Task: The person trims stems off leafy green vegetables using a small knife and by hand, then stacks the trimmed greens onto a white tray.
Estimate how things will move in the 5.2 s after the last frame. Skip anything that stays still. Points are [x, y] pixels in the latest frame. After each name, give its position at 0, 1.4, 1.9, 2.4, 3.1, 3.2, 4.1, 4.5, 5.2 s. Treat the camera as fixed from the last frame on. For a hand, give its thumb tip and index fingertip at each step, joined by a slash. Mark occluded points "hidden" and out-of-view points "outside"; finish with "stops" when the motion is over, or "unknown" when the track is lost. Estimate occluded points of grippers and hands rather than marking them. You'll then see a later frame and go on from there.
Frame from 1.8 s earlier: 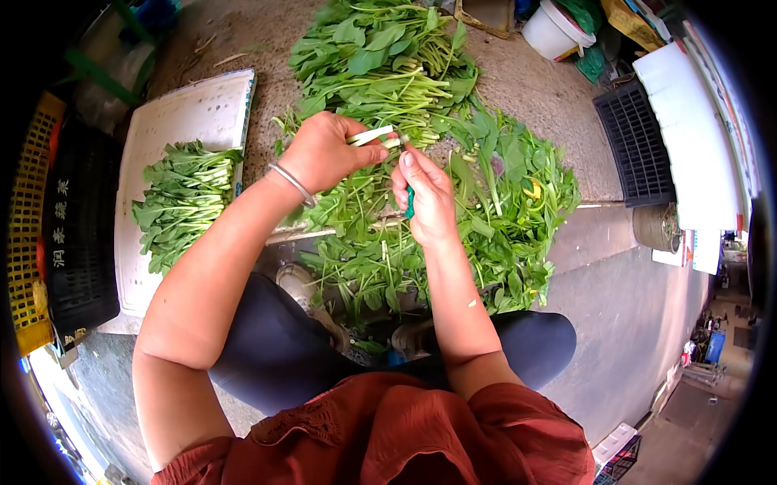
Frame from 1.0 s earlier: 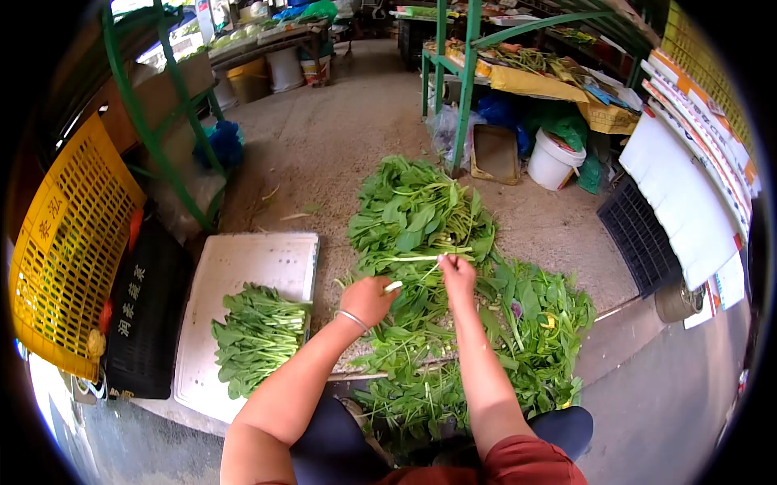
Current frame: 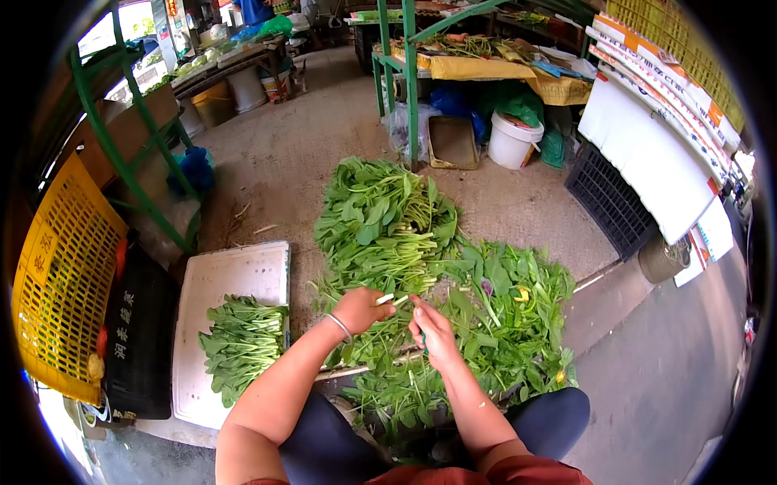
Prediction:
small knife with green handle: [422, 338] [421, 278] [423, 297] [425, 298] [408, 330] [410, 324] [413, 307] [402, 291] [438, 251]
bunch of leafy greens: [379, 304] [339, 276] [369, 302] [371, 309] [366, 320] [367, 322] [361, 321] [347, 317] [335, 308]
left hand: [396, 311]/[384, 314] [355, 275]/[342, 279] [389, 296]/[390, 283] [391, 308]/[389, 302] [389, 313]/[389, 309] [389, 318]/[388, 313] [376, 307]/[364, 306] [370, 297]/[369, 302] [363, 299]/[352, 293]
right hand: [418, 310]/[407, 306] [415, 251]/[420, 251] [400, 295]/[402, 290] [403, 293]/[404, 286] [402, 306]/[392, 299] [407, 308]/[396, 303] [390, 303]/[394, 304] [386, 280]/[385, 283] [425, 237]/[428, 235]

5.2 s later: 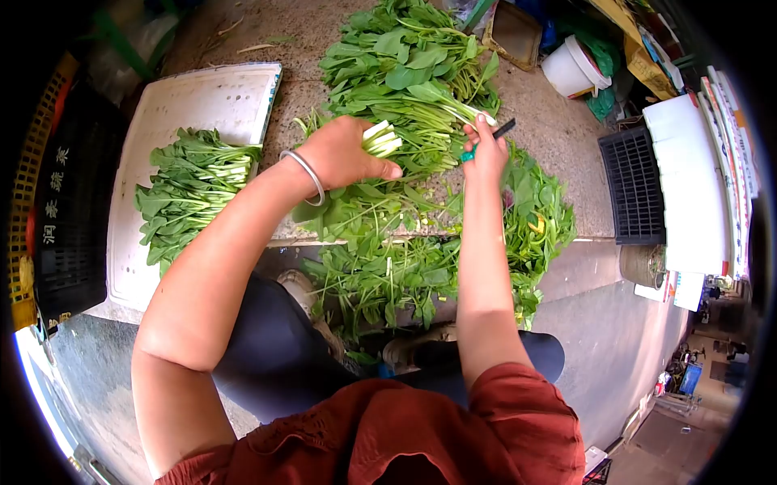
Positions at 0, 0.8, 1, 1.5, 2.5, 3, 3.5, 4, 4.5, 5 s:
small knife with green handle: [488, 139] [487, 211] [472, 224] [459, 243] [459, 211] [443, 149] [451, 166] [480, 182] [477, 223] [475, 242]
bunch of leafy greens: [346, 170] [388, 203] [385, 206] [367, 217] [372, 218] [351, 195] [350, 193] [380, 175] [390, 200] [388, 214]
left hand: [396, 170]/[376, 154] [442, 200]/[431, 192] [439, 195]/[428, 190] [424, 213]/[414, 210] [407, 204]/[394, 194] [388, 188]/[379, 186] [381, 184]/[373, 168] [417, 173]/[424, 145] [440, 190]/[440, 173] [443, 213]/[443, 195]
right hand: [481, 117]/[482, 116] [490, 193]/[480, 170] [489, 201]/[467, 172] [451, 213]/[440, 187] [434, 199]/[426, 197] [447, 110]/[446, 121] [445, 143]/[449, 145] [453, 170]/[456, 158] [487, 193]/[466, 171] [483, 213]/[474, 187]

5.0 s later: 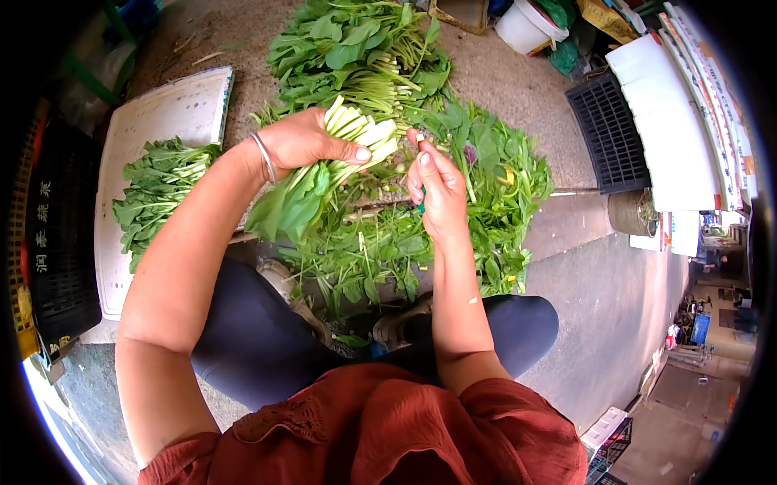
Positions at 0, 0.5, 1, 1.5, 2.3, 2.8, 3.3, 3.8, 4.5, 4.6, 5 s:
small knife with green handle: [421, 188] [420, 187] [414, 171] [412, 179] [405, 161] [429, 160] [412, 154] [411, 148] [416, 143] [407, 146] [405, 154]
bunch of leafy greens: [321, 170] [319, 180] [321, 180] [321, 187] [320, 173] [312, 165] [321, 170] [324, 165] [316, 172] [314, 173] [308, 179]
left hand: [372, 158]/[375, 144] [367, 176]/[369, 158] [362, 167]/[357, 153] [332, 138]/[323, 124] [358, 173]/[362, 143] [354, 138]/[352, 122] [364, 155]/[369, 131] [357, 160]/[352, 128] [370, 163]/[373, 137] [366, 164]/[363, 131] [355, 169]/[354, 141]
right hand: [421, 155]/[411, 134] [415, 161]/[401, 145] [378, 163]/[379, 154] [381, 173]/[377, 172] [392, 138]/[380, 143] [414, 138]/[404, 146] [412, 124]/[396, 123] [373, 140]/[380, 128] [370, 140]/[377, 124] [365, 139]/[376, 132] [367, 154]/[369, 149]

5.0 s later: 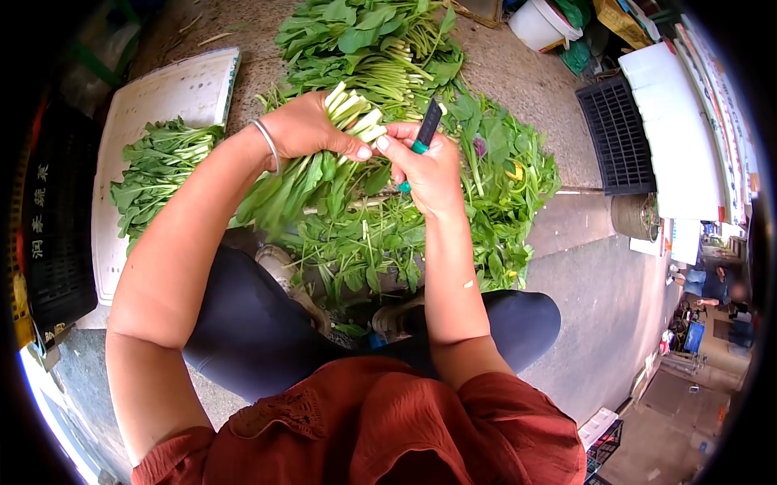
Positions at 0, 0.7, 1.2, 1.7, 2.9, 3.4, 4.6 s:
small knife with green handle: [421, 143] [428, 152] [409, 95] [437, 125] [417, 110] [410, 84] [460, 112]
bunch of leafy greens: [318, 164] [293, 147] [266, 119] [289, 120] [300, 139] [286, 130] [300, 121]
left hand: [369, 155]/[367, 126] [351, 138]/[343, 105] [319, 81]/[308, 79] [325, 110]/[313, 89] [350, 128]/[346, 118] [323, 115]/[315, 96] [338, 105]/[332, 87]
right hand: [382, 140]/[383, 135] [406, 165]/[407, 160] [390, 103]/[402, 95] [403, 121]/[407, 112] [392, 109]/[406, 101] [398, 89]/[405, 79] [431, 99]/[437, 91]

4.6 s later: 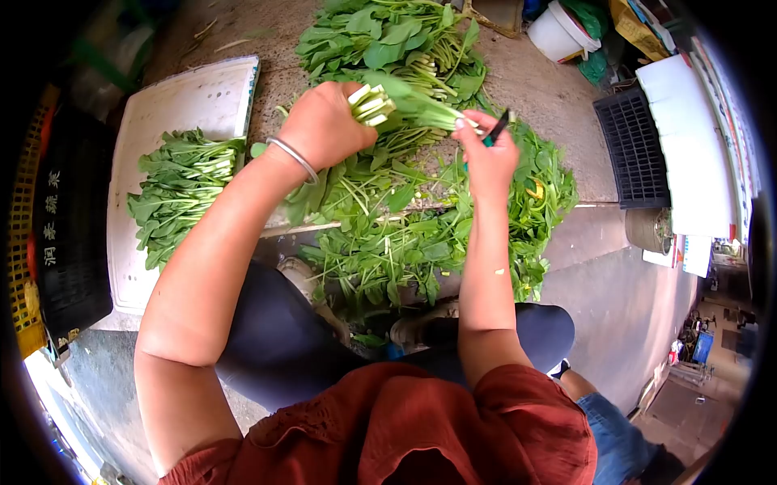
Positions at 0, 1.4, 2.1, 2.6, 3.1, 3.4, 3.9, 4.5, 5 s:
small knife with green handle: [489, 138] [472, 136] [473, 144] [462, 151] [450, 205] [450, 212] [439, 194] [405, 228] [406, 234]
bunch of leafy greens: [330, 145] [360, 150] [365, 153] [357, 161] [362, 169] [357, 176] [352, 185] [229, 99] [188, 197]
left hand: [370, 131]/[363, 111] [411, 135]/[406, 111] [412, 138]/[406, 111] [405, 161]/[403, 122] [414, 173]/[416, 138] [412, 187]/[416, 151] [414, 198]/[416, 167] [325, 103]/[341, 57] [243, 209]/[216, 158]
right hand: [461, 124]/[467, 115] [450, 109]/[437, 101] [446, 115]/[446, 104] [422, 137]/[419, 125] [461, 164]/[435, 134] [442, 179]/[431, 144] [439, 195]/[440, 176] [418, 233]/[422, 219] [406, 244]/[409, 237]

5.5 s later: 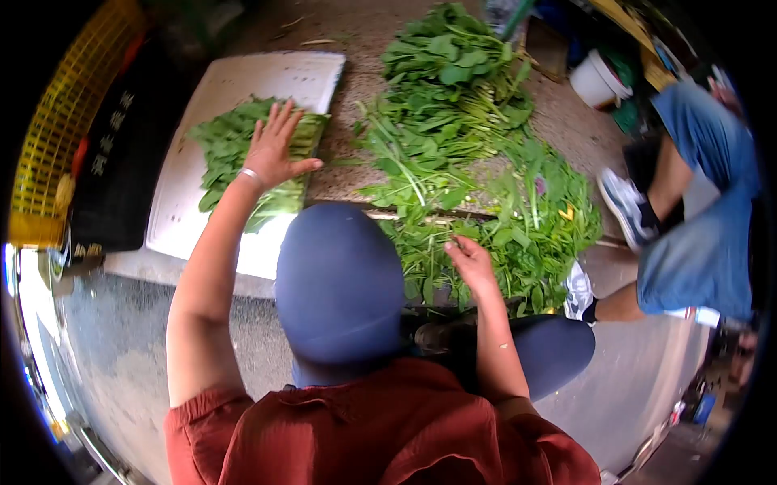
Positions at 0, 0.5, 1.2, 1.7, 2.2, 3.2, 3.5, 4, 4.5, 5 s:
small knife with green handle: [454, 242] [464, 237] [499, 166] [485, 152] [499, 160] [472, 201] [446, 187] [480, 169] [519, 150] [516, 165]
small bunch of leafy greens: hidden hidden hidden [452, 151] [465, 150] [427, 184] [403, 167] [413, 151] [448, 117] [465, 135]
left hand: [316, 164]/[301, 109] outside outside [436, 156]/[439, 131] [459, 143]/[465, 125] [444, 165]/[431, 164] [436, 152]/[428, 155] [438, 118]/[432, 128] [474, 125]/[476, 112] [493, 144]/[485, 141]
right hand: [446, 244]/[453, 239] [453, 238]/[454, 231] [490, 166]/[488, 160] [474, 152]/[478, 148] [483, 156]/[488, 152] [467, 171]/[461, 182] [440, 177]/[428, 180] [478, 118]/[482, 127] [498, 139]/[499, 135] [527, 140]/[510, 128]

